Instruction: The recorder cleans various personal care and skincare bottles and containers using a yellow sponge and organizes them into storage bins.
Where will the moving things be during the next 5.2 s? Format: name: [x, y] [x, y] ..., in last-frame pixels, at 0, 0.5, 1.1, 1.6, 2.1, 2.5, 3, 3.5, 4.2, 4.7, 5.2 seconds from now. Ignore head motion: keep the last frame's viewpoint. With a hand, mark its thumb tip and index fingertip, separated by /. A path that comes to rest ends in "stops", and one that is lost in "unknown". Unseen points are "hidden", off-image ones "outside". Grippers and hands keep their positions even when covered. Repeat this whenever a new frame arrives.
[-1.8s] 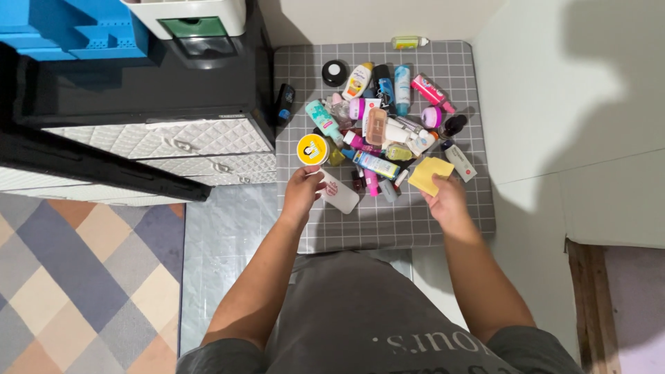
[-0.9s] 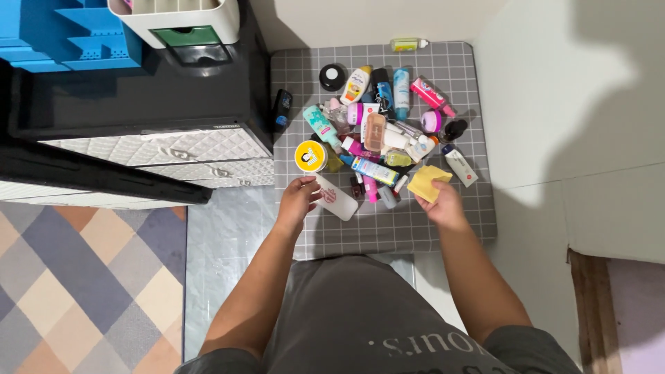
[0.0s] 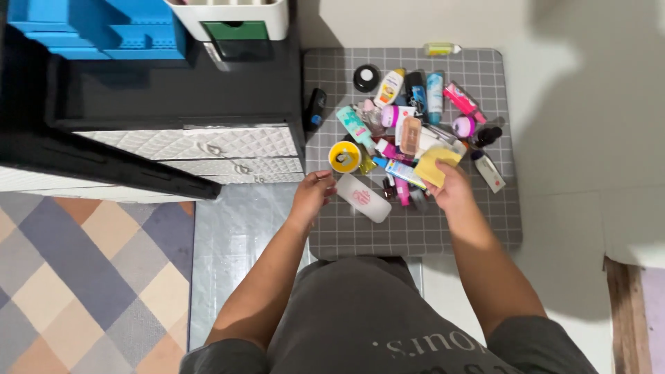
yellow sponge cloth: [437, 165] [386, 113] [362, 101] [358, 97] [363, 128] [330, 129] [330, 118] [326, 154] [346, 167] [332, 150] [325, 156]
round black jar: [366, 78] [366, 78] [372, 68] [366, 72] [329, 101] [324, 110] [313, 149] [311, 129] [343, 141] [320, 126] [330, 124]
left hand: [330, 178]/[331, 173] [348, 154]/[349, 148] [347, 138]/[348, 135] [348, 129]/[347, 125] [328, 106]/[345, 111] [327, 118]/[344, 107] [325, 117]/[354, 113] [317, 120]/[353, 124] [341, 132]/[369, 143] [322, 119]/[346, 111] [324, 112]/[356, 121]
right hand: [439, 161]/[437, 153] [387, 107]/[385, 105] [364, 101]/[367, 89] [360, 104]/[369, 100] [362, 130]/[376, 135] [335, 154]/[336, 120] [321, 168]/[338, 113] [335, 176]/[333, 138] [344, 156]/[355, 145] [322, 203]/[328, 152] [319, 195]/[328, 139]

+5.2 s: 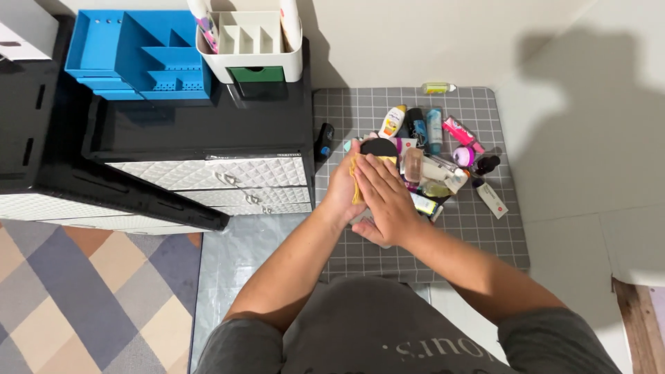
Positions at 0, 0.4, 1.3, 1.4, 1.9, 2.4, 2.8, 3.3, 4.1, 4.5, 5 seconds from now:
yellow sponge cloth: [359, 182] [379, 144] [390, 199] [398, 191] [402, 177] [402, 159] [394, 193] [389, 179] [413, 186] [399, 170] [392, 152]
round black jar: [378, 153] [365, 166] [385, 173] [383, 172] [378, 168] [384, 168] [390, 162] [376, 170] [376, 181] [387, 171] [387, 169]
left hand: [353, 141]/[382, 149] [372, 153]/[374, 145] [396, 170]/[386, 151] [394, 168]/[380, 151] [371, 153]/[373, 151] [391, 169]/[388, 168] [391, 169]/[379, 160] [382, 178]/[383, 171] [381, 179]/[378, 169] [381, 158]/[394, 147] [396, 174]/[383, 140]
right hand: [353, 218]/[361, 166] [382, 155]/[378, 140] [422, 152]/[377, 153] [412, 154]/[387, 150] [403, 175]/[385, 166] [406, 154]/[401, 149] [418, 172]/[392, 158] [387, 179]/[393, 151] [419, 181]/[415, 166] [402, 182]/[400, 152] [421, 180]/[397, 141]

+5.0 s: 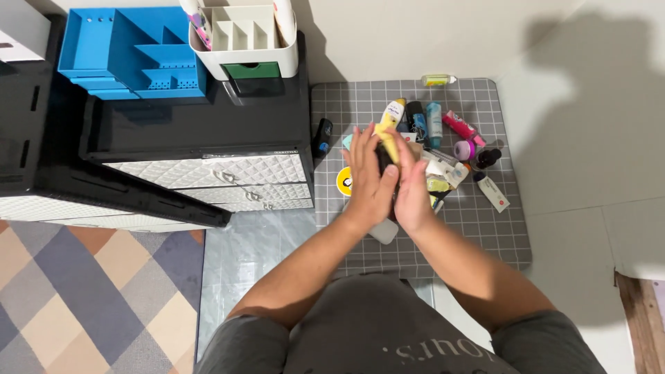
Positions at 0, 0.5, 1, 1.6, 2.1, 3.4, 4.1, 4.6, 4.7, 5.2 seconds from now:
yellow sponge cloth: [389, 143] [404, 152] [416, 159] [353, 183] [378, 182] hidden [411, 200] stops
round black jar: [384, 161] [394, 182] [372, 171] [376, 169] hidden [386, 181] [286, 160] [207, 158] [202, 157] [115, 128]
left hand: [394, 166]/[379, 132] [408, 194]/[394, 156] [390, 187]/[360, 149] [350, 157]/[377, 164] [366, 161]/[392, 167] [366, 175]/[380, 163] [287, 186]/[271, 139] [203, 180]/[186, 134] [198, 179]/[178, 133] [129, 151]/[94, 106]
right hand: [419, 171]/[393, 132] [416, 150]/[374, 151] [428, 161]/[427, 144] [351, 228]/[361, 173] [380, 204]/[383, 171] [399, 179]/[396, 169] [301, 153]/[299, 141] [226, 151]/[230, 144] [220, 150]/[223, 142] [167, 134]/[172, 122]

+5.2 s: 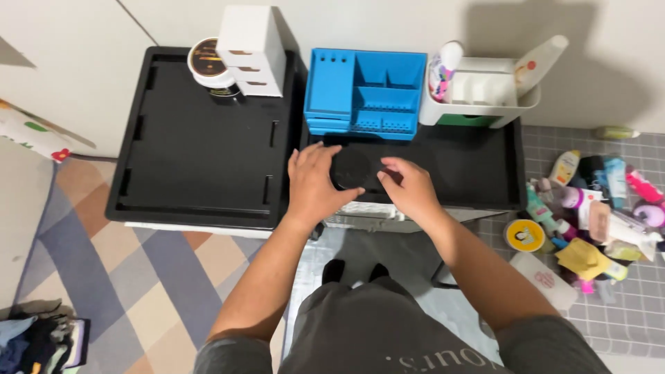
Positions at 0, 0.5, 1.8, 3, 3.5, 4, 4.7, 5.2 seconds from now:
round black jar: [351, 169] [305, 161] [318, 133] [319, 141] [317, 129] [317, 130] [316, 121] hidden
small blue organizer drawer: [328, 128] [319, 123] [325, 154] [321, 159] [319, 158] [319, 156] [320, 148] [321, 122]
left hand: [359, 192]/[338, 148] [312, 186]/[294, 141] [327, 156]/[308, 123] [308, 168]/[308, 161] [310, 167]/[308, 162] [310, 168]/[309, 161] [306, 164]/[307, 154] [300, 161]/[300, 145]
right hand: [381, 174]/[383, 161] [319, 138]/[318, 120] [332, 168]/[332, 162] [335, 167]/[329, 157] [314, 178]/[315, 143] [310, 181]/[313, 152] [322, 181]/[322, 175] [319, 146]/[321, 130]

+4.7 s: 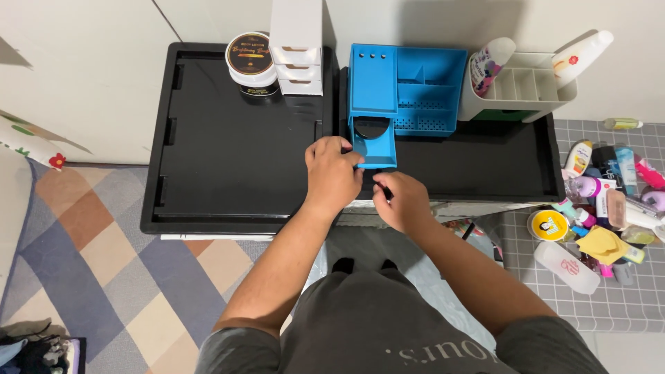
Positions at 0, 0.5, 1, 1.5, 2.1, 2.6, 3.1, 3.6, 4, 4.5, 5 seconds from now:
yellow sponge cloth: [604, 245] [604, 245] [604, 245] [604, 245] [604, 245] [604, 245] [592, 239] [614, 235] [663, 249] outside outside
small blue organizer drawer: [374, 155] [371, 127] [371, 123] [368, 128] stops
left hand: [359, 172]/[361, 161] [354, 169]/[355, 152] [360, 166]/[361, 152] [451, 198]/[456, 164] [577, 251]/[591, 221] [599, 239]/[604, 213] [604, 249]/[585, 232] [618, 245]/[606, 238] outside/[664, 238] outside outside
right hand: [375, 188]/[376, 182] [369, 152]/[371, 136] [373, 151]/[378, 135] [484, 191]/[500, 164] [619, 257]/[647, 235] [650, 240]/[662, 228] [606, 243]/[610, 227] [656, 243]/[646, 227] outside outside outside

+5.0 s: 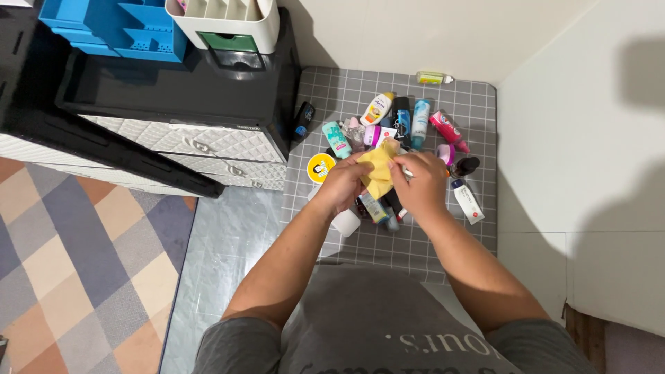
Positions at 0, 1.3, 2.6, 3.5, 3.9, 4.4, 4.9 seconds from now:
yellow sponge cloth: [378, 169] [372, 179] [414, 107] [423, 113] [420, 126] [386, 130] [389, 133]
black and blue spray can: [401, 116] [401, 116] [410, 96] [404, 108] [379, 116] [379, 149] [386, 156]
left hand: [370, 165]/[379, 155] [362, 171]/[361, 172] [348, 135]/[350, 134] [385, 110]/[377, 106] [389, 123]/[386, 109] [381, 172]/[379, 129] [381, 183]/[376, 142]
right hand: [388, 164]/[395, 162] [384, 170]/[381, 166] [407, 110]/[410, 109] [405, 121]/[406, 121] [423, 124]/[418, 120] [388, 135]/[384, 116] [401, 118]/[387, 129]

